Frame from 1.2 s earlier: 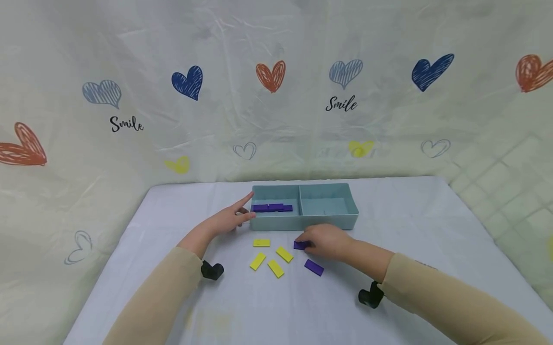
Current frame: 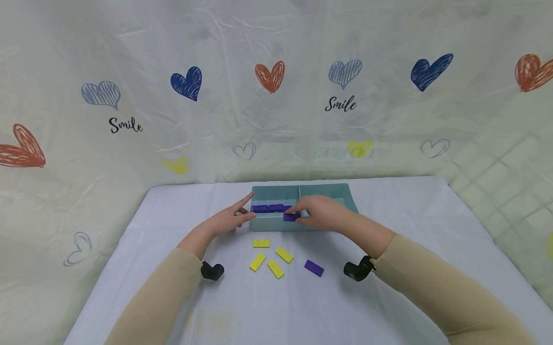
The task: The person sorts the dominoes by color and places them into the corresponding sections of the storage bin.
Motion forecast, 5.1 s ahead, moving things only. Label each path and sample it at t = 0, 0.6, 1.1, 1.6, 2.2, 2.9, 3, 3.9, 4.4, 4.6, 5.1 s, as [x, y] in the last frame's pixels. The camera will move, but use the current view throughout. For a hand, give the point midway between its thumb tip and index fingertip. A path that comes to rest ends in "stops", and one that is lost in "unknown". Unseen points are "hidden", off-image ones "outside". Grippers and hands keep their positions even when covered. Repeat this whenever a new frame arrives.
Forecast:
purple domino: [291, 218] [278, 202] [267, 204] [259, 206] stops
right hand: [298, 220] [284, 206] [273, 206] [266, 208] [264, 208] [270, 208] [273, 209] [313, 248] [319, 269] stops

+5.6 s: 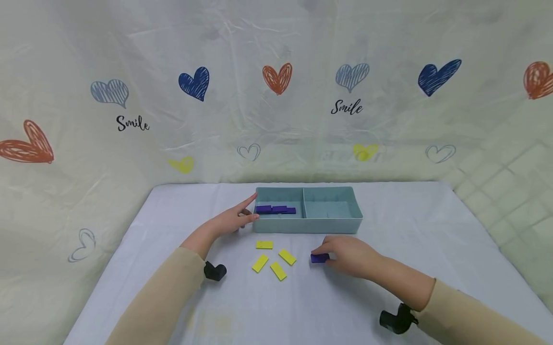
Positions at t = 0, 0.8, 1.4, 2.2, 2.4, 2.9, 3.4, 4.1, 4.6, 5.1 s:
purple domino: [320, 258] [305, 218] [285, 203] [280, 205] stops
right hand: [328, 261] [313, 221] [291, 206] [287, 207] [286, 208] [284, 208] [289, 211] [315, 236] [313, 251] [297, 259]

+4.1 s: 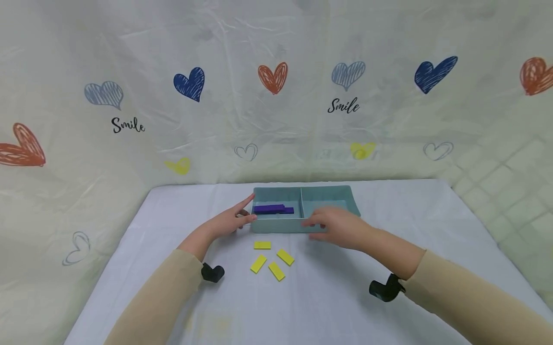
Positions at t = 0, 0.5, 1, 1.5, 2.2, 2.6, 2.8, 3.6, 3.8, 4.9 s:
yellow domino: [285, 257] [285, 257] [285, 257] [285, 255] [288, 255] [291, 252] [292, 247] [318, 208] [322, 203] [313, 207]
right hand: [313, 236] [311, 251] [295, 259] [289, 259] [292, 258] [295, 255] [296, 251] [325, 212] [328, 207] [319, 210]

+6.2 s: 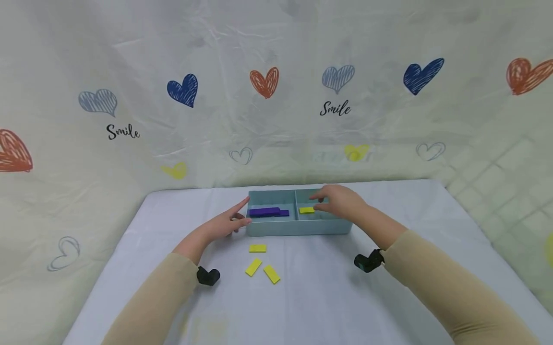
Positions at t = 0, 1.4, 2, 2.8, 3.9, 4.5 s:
yellow domino: [272, 274] [272, 274] [272, 274] [271, 273] [280, 268] [286, 256]
right hand: [320, 207] [298, 250] [279, 269] [274, 277] [285, 271] [291, 259]

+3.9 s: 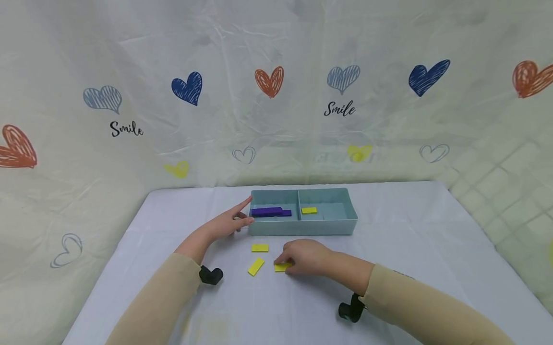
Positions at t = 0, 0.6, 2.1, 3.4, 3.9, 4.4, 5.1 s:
yellow domino: [283, 267] [288, 256] [325, 206] stops
right hand: [287, 271] [294, 259] [331, 208] [333, 208] [331, 209] [327, 224] [304, 249]

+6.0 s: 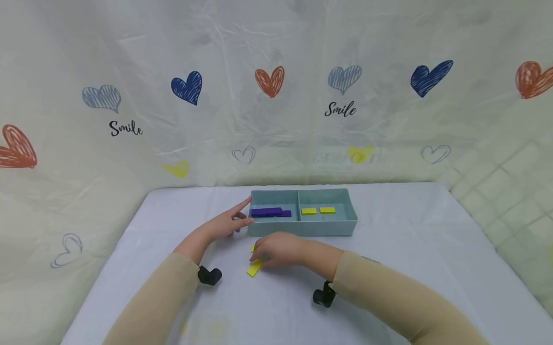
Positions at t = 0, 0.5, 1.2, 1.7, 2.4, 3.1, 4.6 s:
yellow domino: [255, 267] [257, 269] [260, 260] [269, 238] [304, 207] [309, 206] [308, 210]
right hand: [264, 267] [262, 273] [266, 264] [275, 243] [310, 212] [316, 208] [313, 205]

